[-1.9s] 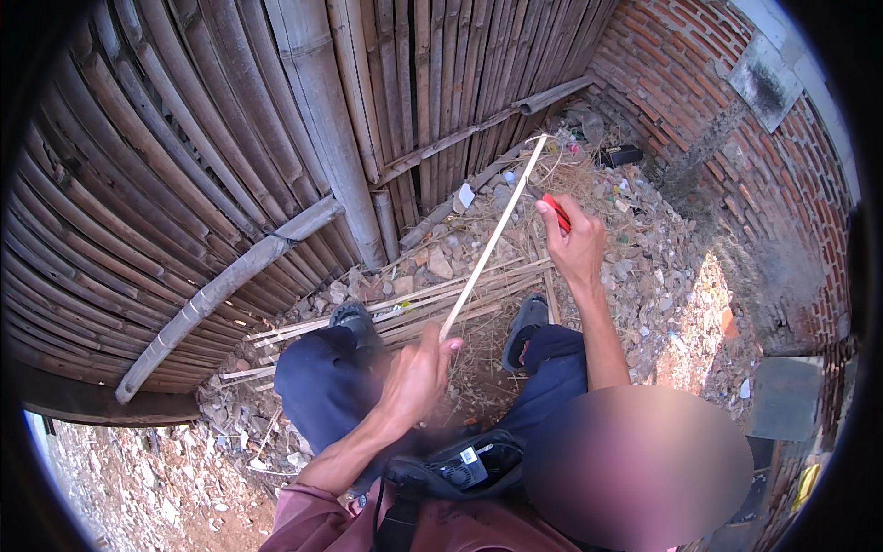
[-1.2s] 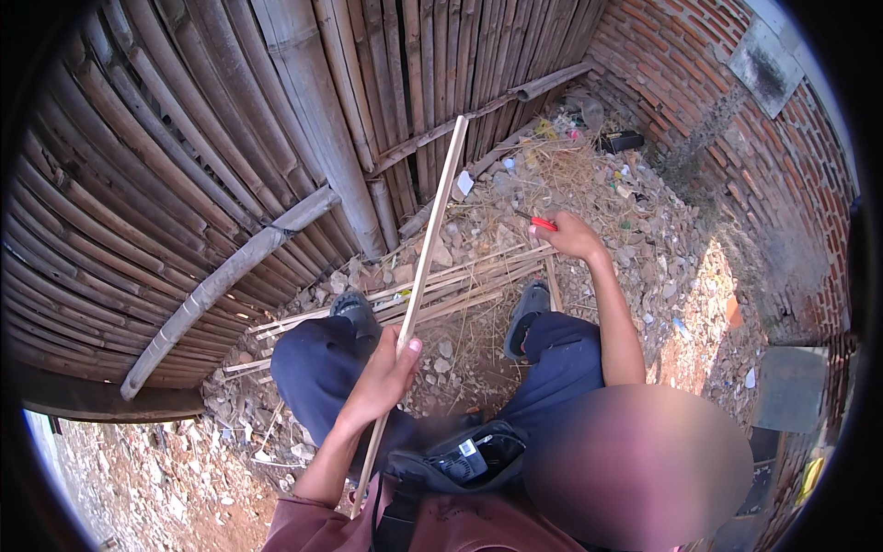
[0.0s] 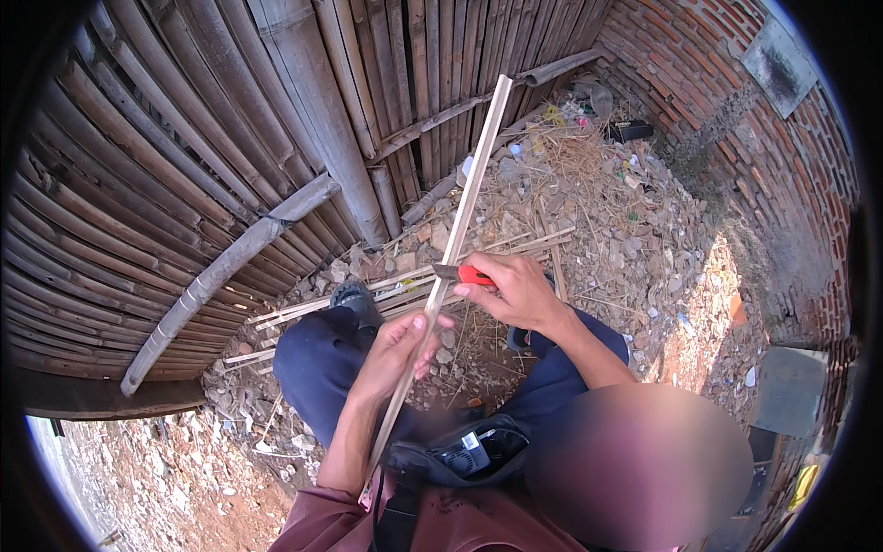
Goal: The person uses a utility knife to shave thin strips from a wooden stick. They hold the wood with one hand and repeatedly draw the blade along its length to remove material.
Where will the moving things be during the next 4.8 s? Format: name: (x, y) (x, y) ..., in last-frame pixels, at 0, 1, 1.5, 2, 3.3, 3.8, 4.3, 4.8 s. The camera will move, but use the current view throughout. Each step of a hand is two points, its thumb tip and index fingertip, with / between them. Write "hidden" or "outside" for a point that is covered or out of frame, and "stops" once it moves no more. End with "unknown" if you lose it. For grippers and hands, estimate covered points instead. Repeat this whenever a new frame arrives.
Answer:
long pale bamboo stick: (437, 294) (430, 292) (430, 296) (431, 294) (426, 326) (422, 357) (406, 301) (482, 275)
red utility knife: (477, 277) (469, 279) (463, 287) (471, 273) (497, 209) (525, 157) (550, 199) (558, 202)
left hand: (422, 314)/(450, 327) (429, 313)/(442, 316) (421, 309)/(443, 317) (422, 311)/(439, 325) (419, 349)/(424, 360) (410, 379)/(415, 390) (391, 330)/(411, 354) (474, 305)/(471, 329)
right hand: (457, 292)/(471, 277) (450, 294)/(463, 278) (447, 295)/(461, 281) (450, 281)/(466, 269) (476, 213)/(488, 215) (515, 153)/(520, 162) (539, 164)/(520, 169) (535, 186)/(514, 170)

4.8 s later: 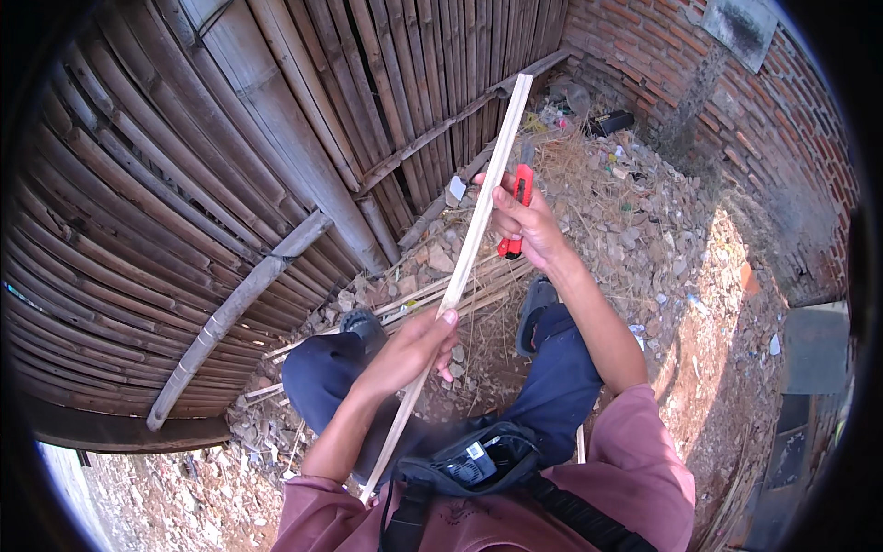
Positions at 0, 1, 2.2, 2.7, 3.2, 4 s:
long pale bamboo stick: (458, 280) (433, 278) (417, 283) (418, 283) (416, 285) (411, 285)
red utility knife: (520, 201) (468, 255) (443, 303) (444, 306) (440, 306) (439, 297)
left hand: (453, 308)/(456, 332) (414, 307)/(446, 329) (420, 311)/(425, 309) (417, 310)/(425, 314) (411, 306)/(420, 330) (405, 303)/(415, 316)
right hand: (493, 191)/(476, 180) (447, 259)/(442, 246) (428, 318)/(440, 300) (427, 320)/(441, 305) (425, 318)/(438, 305) (422, 308)/(437, 294)

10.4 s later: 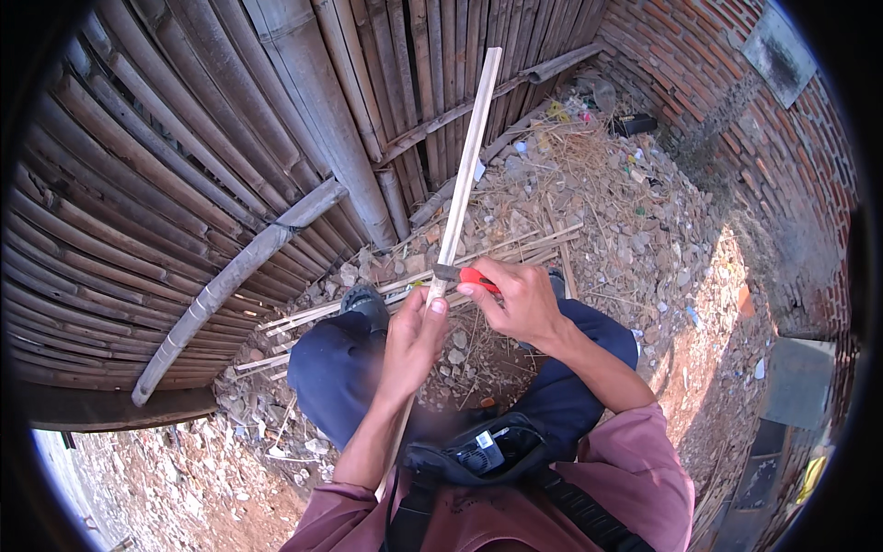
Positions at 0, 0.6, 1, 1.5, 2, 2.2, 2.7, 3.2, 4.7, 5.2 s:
long pale bamboo stick: (444, 265) (441, 274) (438, 273) (437, 272) (439, 274) (439, 275) (437, 275) (440, 276) (416, 272) (417, 272)
red utility knife: (481, 282) (470, 302) (467, 301) (468, 297) (472, 295) (472, 294) (473, 293) (473, 294) (577, 191) (581, 184)
left hand: (440, 297)/(447, 305) (446, 303)/(449, 304) (440, 299)/(443, 313) (439, 294)/(441, 320) (443, 301)/(444, 302) (443, 300)/(443, 304) (441, 302)/(438, 300) (442, 300)/(440, 302) (435, 297)/(428, 291) (437, 299)/(429, 291)
right hand: (462, 290)/(473, 278) (455, 313)/(467, 300) (452, 312)/(465, 301) (450, 306)/(465, 296) (454, 307)/(468, 294) (455, 306)/(468, 293) (455, 306)/(469, 292) (455, 309)/(466, 290) (587, 197)/(565, 167) (586, 190)/(574, 159)

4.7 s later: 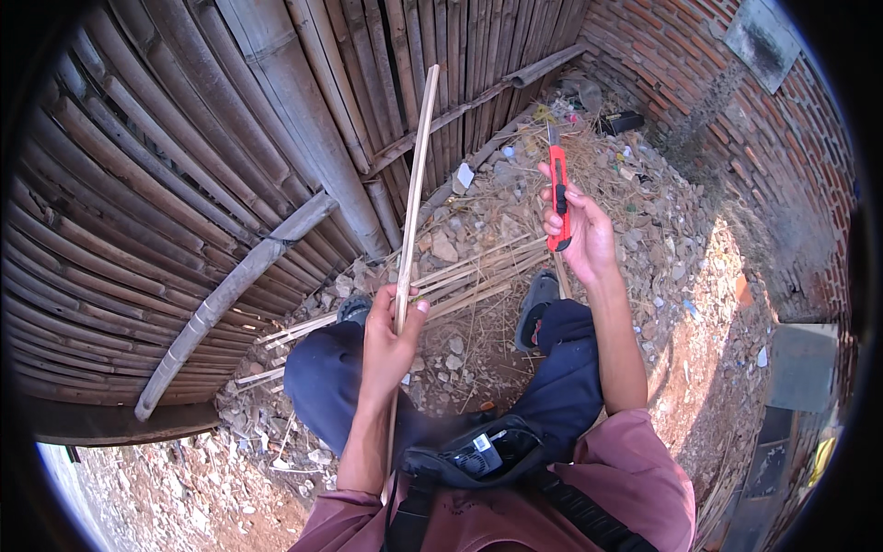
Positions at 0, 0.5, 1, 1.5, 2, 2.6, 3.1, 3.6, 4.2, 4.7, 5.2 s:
right hand: (568, 196)/(546, 168) (566, 189)/(554, 159) (574, 183)/(551, 162) (579, 179)/(556, 163) (571, 184)/(548, 168) (566, 185)/(549, 164) (562, 189)/(549, 163) (566, 189)/(552, 163) (558, 187)/(552, 161) (554, 208)/(547, 165) (554, 210)/(546, 166)

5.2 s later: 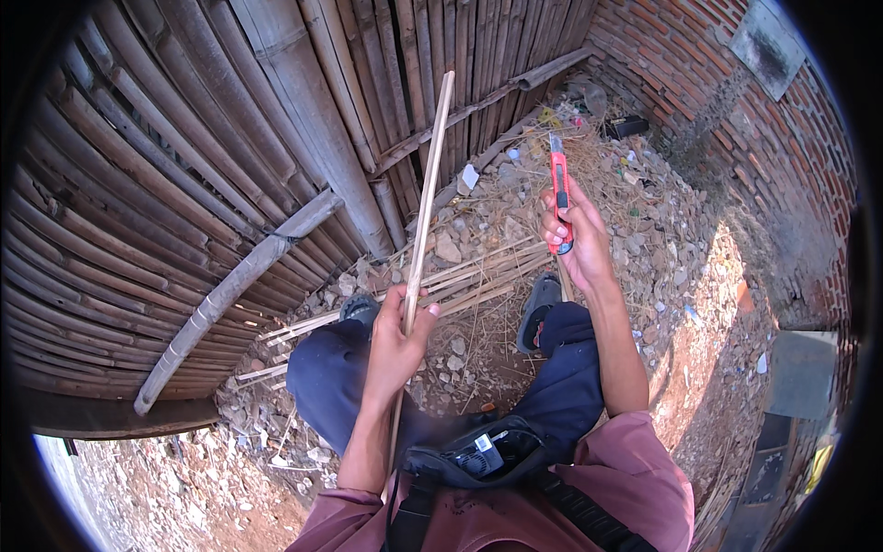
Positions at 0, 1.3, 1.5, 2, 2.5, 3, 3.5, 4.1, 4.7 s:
red utility knife: (560, 196) (455, 307) (455, 304) (453, 302) (452, 302) (451, 303) (450, 301) (467, 276) (458, 298)
right hand: (561, 213)/(553, 169) (449, 321)/(453, 296) (450, 318)/(456, 295) (447, 316)/(455, 293) (446, 317)/(450, 294) (447, 319)/(452, 294) (443, 314)/(448, 292) (459, 286)/(460, 270) (448, 309)/(449, 290)

